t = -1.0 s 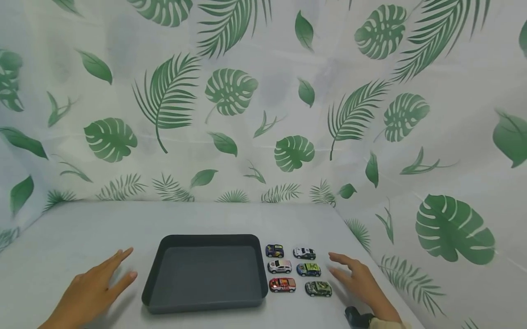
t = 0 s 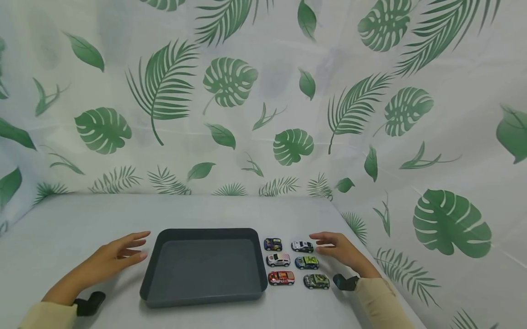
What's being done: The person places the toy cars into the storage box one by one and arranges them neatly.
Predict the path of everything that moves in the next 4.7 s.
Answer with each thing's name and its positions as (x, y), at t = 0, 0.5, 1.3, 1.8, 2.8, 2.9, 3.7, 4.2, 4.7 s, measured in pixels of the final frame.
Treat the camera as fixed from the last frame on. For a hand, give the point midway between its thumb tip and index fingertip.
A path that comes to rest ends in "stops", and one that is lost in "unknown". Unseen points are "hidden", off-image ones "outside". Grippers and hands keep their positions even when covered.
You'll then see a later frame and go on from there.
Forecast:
white and black toy police car: (302, 247) (302, 247) (302, 246) (303, 243) (293, 233) (291, 233) (280, 233) (270, 235) (258, 236)
left hand: (158, 241) (166, 240) (171, 243) (172, 244) unknown
right hand: (320, 243) (316, 244) (309, 247) (309, 243) (301, 232) (299, 231) (288, 232) (277, 233) (265, 234)

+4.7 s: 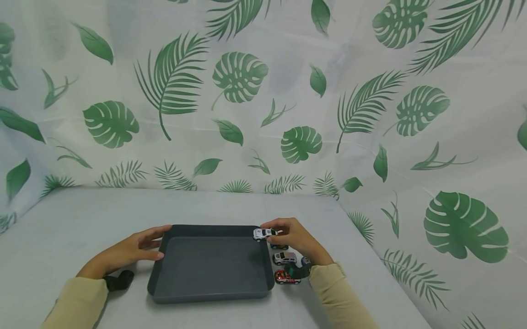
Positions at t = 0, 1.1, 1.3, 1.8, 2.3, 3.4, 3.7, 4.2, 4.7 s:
white and black toy police car: (265, 234) (242, 234) (241, 235) (231, 235) (224, 236) (210, 239) (206, 239) (197, 242) (191, 242)
right hand: (272, 233) (250, 233) (248, 233) (239, 235) (233, 236) (219, 239) (214, 239) (206, 241) (200, 241)

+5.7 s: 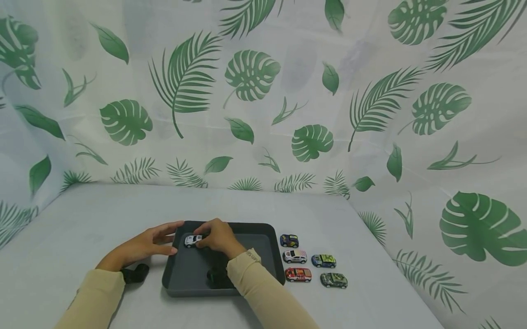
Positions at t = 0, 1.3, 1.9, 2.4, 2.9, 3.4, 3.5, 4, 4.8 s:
right hand: (205, 240) (219, 242) (228, 242) (238, 240) (246, 245) (257, 246) (260, 246) (270, 248) (288, 248)

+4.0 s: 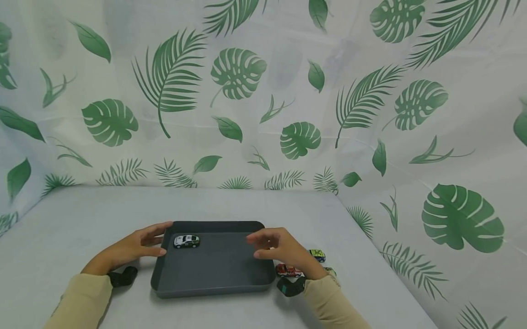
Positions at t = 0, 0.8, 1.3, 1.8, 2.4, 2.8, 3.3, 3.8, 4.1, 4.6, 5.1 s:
right hand: (260, 245) (277, 245) (288, 247) (301, 247) (313, 247) (320, 246) (324, 248) (327, 249) (326, 252) (326, 255) (324, 250)

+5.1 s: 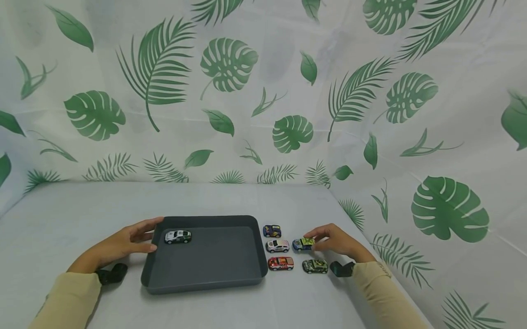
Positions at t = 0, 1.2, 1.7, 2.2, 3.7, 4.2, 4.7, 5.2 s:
lime green and blue toy car: (305, 244) (292, 237) (281, 235) (272, 236) (239, 239) (227, 242) (217, 245) (209, 247)
right hand: (316, 243) (303, 236) (294, 236) (285, 235) (253, 239) (242, 242) (232, 243) (223, 246)

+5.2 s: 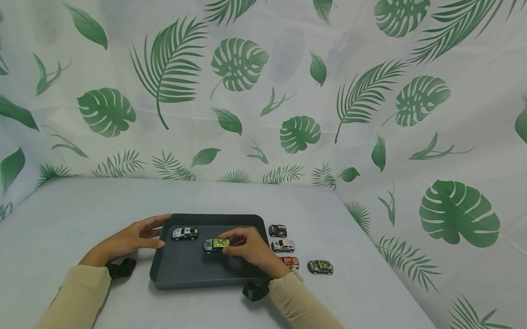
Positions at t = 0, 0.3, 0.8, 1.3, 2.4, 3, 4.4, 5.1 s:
lime green and blue toy car: (217, 245) (212, 246) (203, 249) (198, 250) (185, 248) stops
right hand: (230, 244) (226, 245) (217, 248) (211, 249) (199, 245) (198, 244) (218, 244) (233, 246)

